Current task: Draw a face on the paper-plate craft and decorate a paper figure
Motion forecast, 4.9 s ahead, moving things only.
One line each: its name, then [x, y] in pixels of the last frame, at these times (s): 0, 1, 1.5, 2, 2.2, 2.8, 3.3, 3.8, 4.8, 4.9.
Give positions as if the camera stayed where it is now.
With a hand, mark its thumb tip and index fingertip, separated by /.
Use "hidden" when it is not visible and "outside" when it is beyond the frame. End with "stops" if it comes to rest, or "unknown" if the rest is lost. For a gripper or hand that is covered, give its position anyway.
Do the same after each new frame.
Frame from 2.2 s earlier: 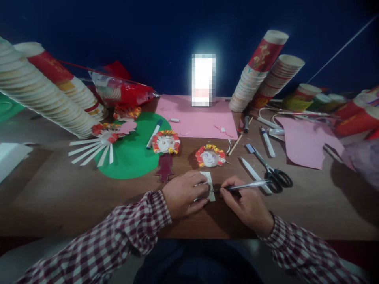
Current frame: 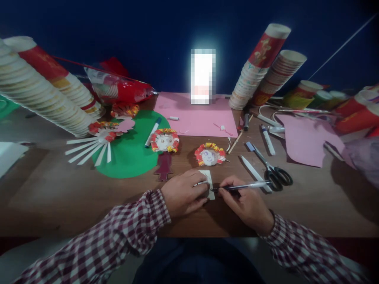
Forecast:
black and clear pen: [242, 187] [243, 184] [242, 184] [242, 185] [241, 186] [241, 186] [241, 186] [260, 197] [241, 184] [241, 185]
right hand: [221, 189]/[221, 191] [223, 186]/[223, 189] [222, 186]/[223, 189] [223, 187]/[223, 190] [223, 188]/[222, 190] [221, 189]/[221, 189] [222, 190]/[222, 190] [228, 188]/[223, 182] [222, 189]/[221, 188] [221, 189]/[221, 188]

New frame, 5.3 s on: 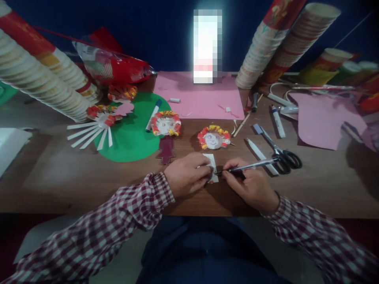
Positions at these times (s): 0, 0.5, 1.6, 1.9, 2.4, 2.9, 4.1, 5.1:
black and clear pen: [246, 167] [264, 184] [242, 190] [253, 172] [249, 171] stops
right hand: [225, 173]/[225, 171] [231, 174]/[224, 168] [226, 178]/[217, 175] [228, 173]/[223, 169] [226, 174]/[223, 172] stops

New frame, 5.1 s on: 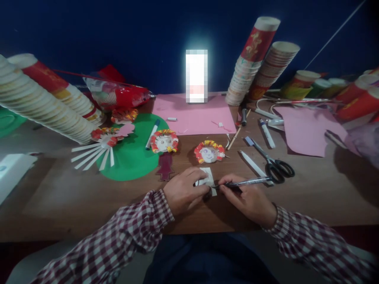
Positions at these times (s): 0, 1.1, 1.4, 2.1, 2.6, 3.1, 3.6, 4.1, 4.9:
black and clear pen: [243, 183] [242, 185] [242, 185] [255, 213] [247, 205] [246, 205] [245, 205] [248, 205] [249, 203]
right hand: [223, 187]/[220, 186] [223, 189]/[219, 188] [223, 189]/[220, 189] [227, 202]/[225, 200] [222, 196]/[221, 196] [221, 197]/[219, 196] [220, 196]/[219, 195] [222, 195]/[220, 195] [223, 193]/[221, 194]

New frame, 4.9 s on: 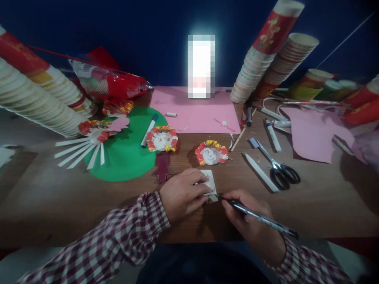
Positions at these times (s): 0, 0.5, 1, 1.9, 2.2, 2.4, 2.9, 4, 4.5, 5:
black and clear pen: [255, 214] [257, 215] [253, 208] [249, 205] [249, 205] [250, 206] [251, 208] [252, 209] stops

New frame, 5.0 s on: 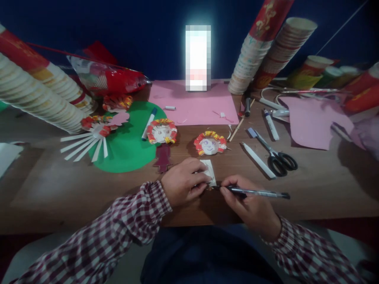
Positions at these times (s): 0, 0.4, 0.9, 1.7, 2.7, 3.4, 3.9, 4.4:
black and clear pen: [250, 192] [238, 216] [234, 216] [269, 201] [259, 199] [232, 182] [231, 182] [238, 186]
left hand: [205, 183]/[210, 181] [206, 184]/[211, 182] [208, 188]/[211, 187] [203, 195]/[209, 193] stops
right hand: [225, 189]/[224, 190] [225, 197]/[213, 191] [224, 197]/[213, 191] [236, 188]/[226, 179] [229, 187]/[220, 177] [227, 172]/[211, 167] [227, 172]/[212, 167] [228, 175]/[215, 164]

